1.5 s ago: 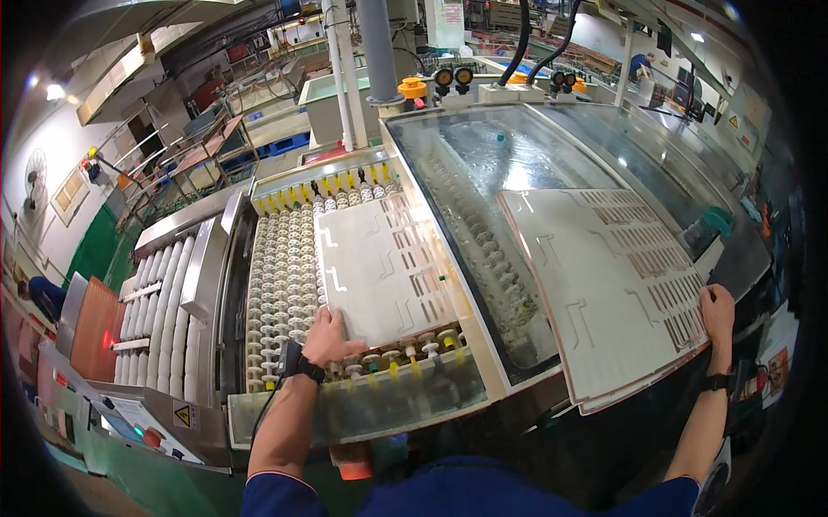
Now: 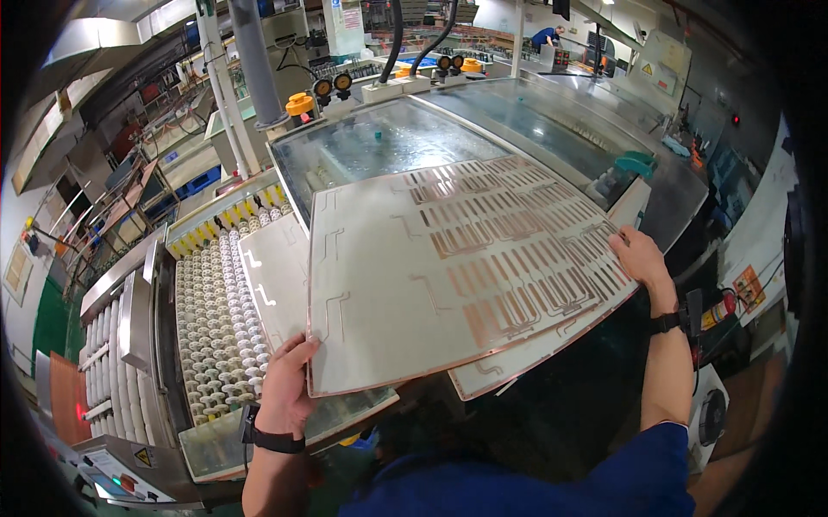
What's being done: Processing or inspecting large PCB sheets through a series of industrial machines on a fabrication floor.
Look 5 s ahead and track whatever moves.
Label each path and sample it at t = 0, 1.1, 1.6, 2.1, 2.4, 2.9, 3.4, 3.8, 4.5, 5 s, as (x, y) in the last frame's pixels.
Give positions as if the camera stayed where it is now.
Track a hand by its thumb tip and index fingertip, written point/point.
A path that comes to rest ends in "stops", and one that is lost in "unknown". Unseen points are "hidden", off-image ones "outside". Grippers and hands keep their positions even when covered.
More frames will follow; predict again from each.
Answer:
white PCB sheet with copper traces: (459, 265) (452, 254) (418, 255) (396, 267) (297, 274) (215, 281) (243, 297) (247, 291) stops
white PCB sheet with copper traces: (511, 366) (511, 366) (511, 366) (511, 366) (511, 366) (511, 366) (511, 366) (511, 366) (478, 263) (463, 272)
left hand: (314, 342)/(323, 329) (339, 360)/(343, 337) (362, 336)/(367, 315) (325, 343)/(324, 327) (197, 355)/(200, 340) (158, 362)/(155, 351) (188, 372)/(191, 364) (231, 363)/(214, 349) (267, 341)/(255, 329) (338, 345)/(355, 322)

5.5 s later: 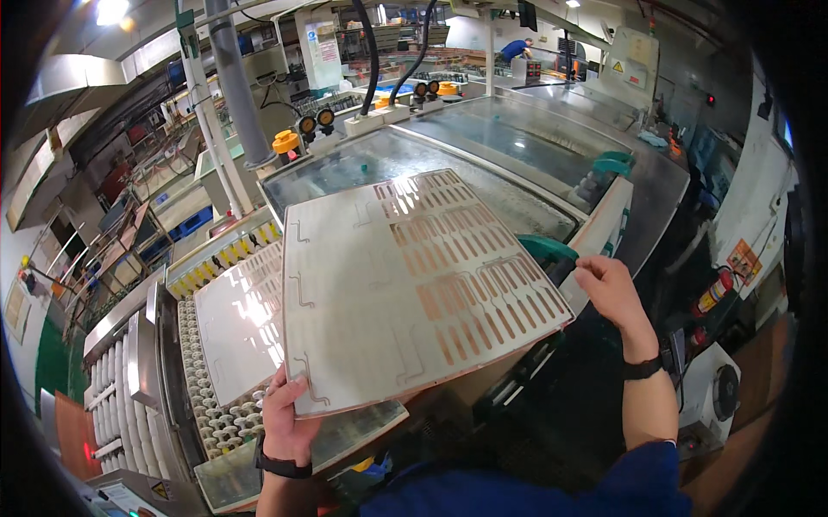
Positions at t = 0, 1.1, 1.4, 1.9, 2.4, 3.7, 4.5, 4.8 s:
left hand: (305, 383)/(309, 347) (319, 394)/(329, 376) (319, 398)/(327, 378) (318, 396)/(325, 377) (316, 398)/(323, 376) (307, 385)/(314, 366) stops
right hand: (578, 275)/(577, 274) (529, 241)/(534, 232) (529, 241)/(534, 233) (526, 241)/(532, 234) stops

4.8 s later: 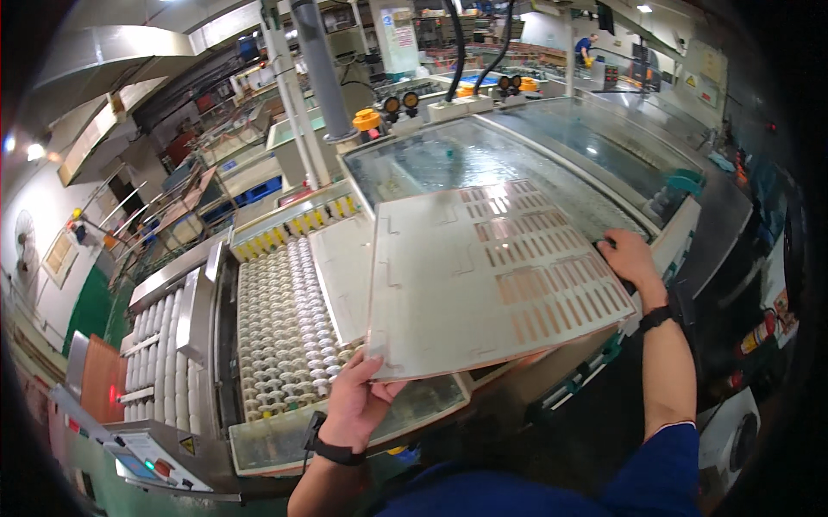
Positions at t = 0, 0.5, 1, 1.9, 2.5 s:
white PCB sheet with copper traces: (485, 275) (485, 274) (483, 275) (290, 312) (304, 319)
left hand: (378, 357)/(386, 338) (374, 347)/(383, 330) (374, 335)/(382, 319) (213, 363)/(218, 354) (239, 371)/(241, 381)

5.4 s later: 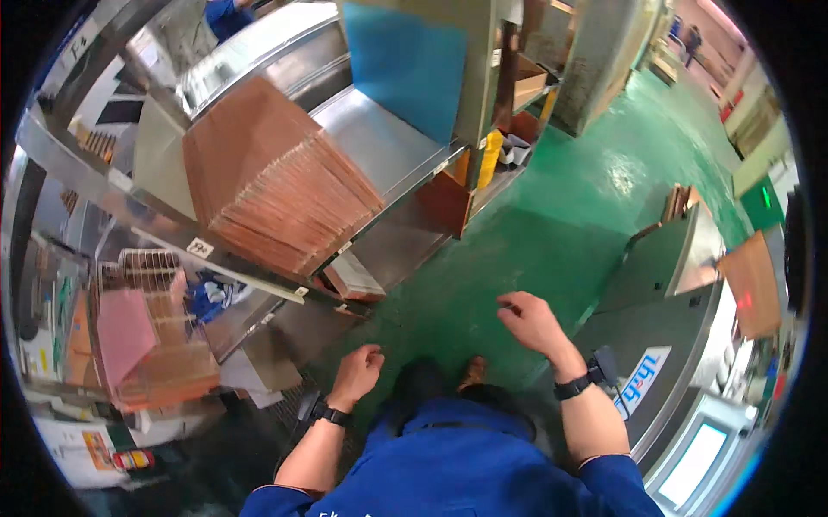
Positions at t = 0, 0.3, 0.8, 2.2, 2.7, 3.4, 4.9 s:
left hand: (380, 355)/(377, 347) (376, 370)/(372, 367) (386, 386)/(387, 386) (419, 371)/(421, 369) (417, 362)/(419, 360) (418, 363)/(421, 361) outside
right hand: (506, 313)/(504, 301) (436, 294)/(437, 290) (341, 265)/(346, 263) (373, 289)/(368, 282) (365, 268)/(366, 263) (338, 237)/(339, 231) (249, 461)/(251, 464)

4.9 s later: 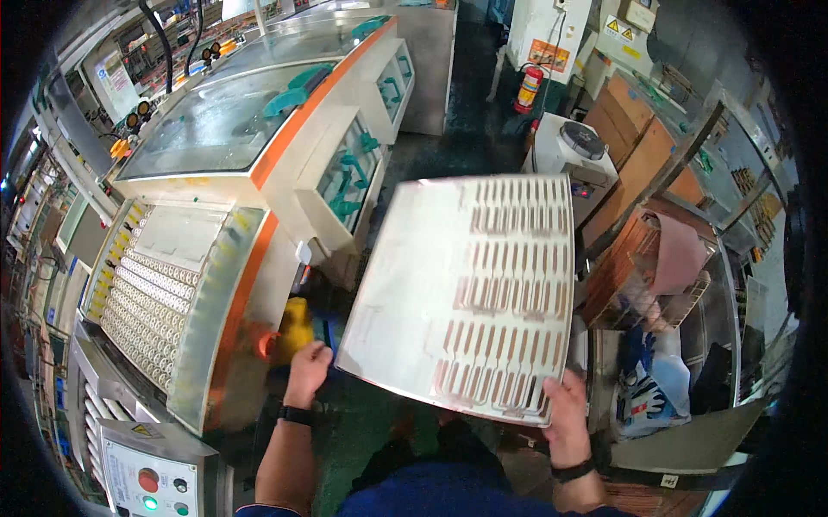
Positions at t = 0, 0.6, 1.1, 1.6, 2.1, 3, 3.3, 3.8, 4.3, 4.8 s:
white PCB sheet with copper traces: (466, 295) (358, 160) (148, 241) (142, 318) (166, 307) (172, 245) stops
stack of white PCB sheets: hidden hidden hidden hidden hidden hidden hidden hidden (573, 456) (564, 472)
left hand: (324, 349)/(325, 351) (264, 284)/(276, 282) (128, 344)/(137, 344) (147, 389)/(154, 387) (159, 395)/(161, 398) (183, 233)/(183, 229) (417, 328)/(420, 318) (462, 455)/(459, 456) (485, 464)/(485, 465) (512, 483)/(513, 479)
right hand: (549, 378)/(542, 363) (537, 198)/(513, 194) (417, 149)/(400, 158) (454, 216)/(450, 220) (450, 243)/(450, 246) (429, 322)/(426, 327) (495, 432)/(489, 430) (539, 483)/(535, 485) (556, 452)/(558, 452) (549, 468)/(552, 467)

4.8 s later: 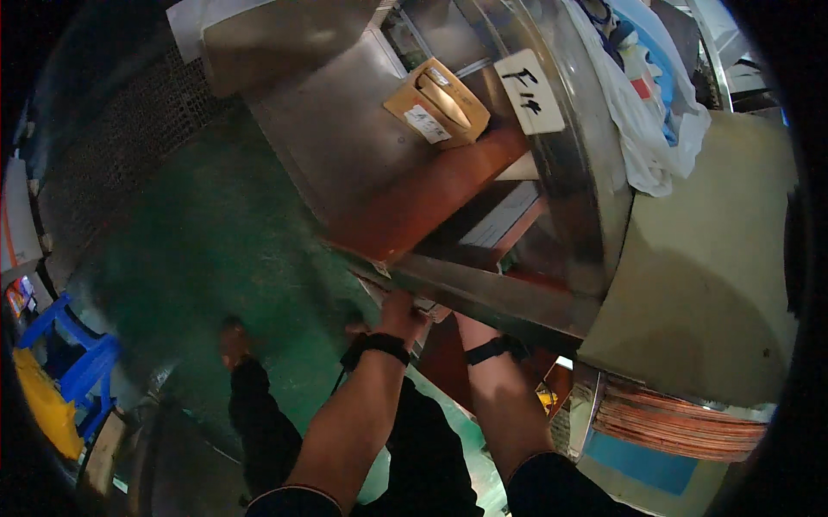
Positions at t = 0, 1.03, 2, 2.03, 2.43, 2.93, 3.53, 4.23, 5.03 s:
stack of white PCB sheets: (485, 239) (356, 335) (356, 351) (356, 352) (351, 348) (321, 372) (100, 419) hidden hidden
left hand: (417, 296)/(414, 287) (263, 368)/(255, 356) (264, 372)/(269, 372) (266, 373)/(271, 370) (263, 367)/(258, 365) (228, 392)/(216, 392) unknown
right hand: (458, 252)/(461, 245) (424, 317)/(426, 301) (461, 287)/(464, 279) (461, 286)/(464, 279) (418, 283)/(420, 278) (419, 367)/(412, 356) (317, 360)/(333, 365) unknown

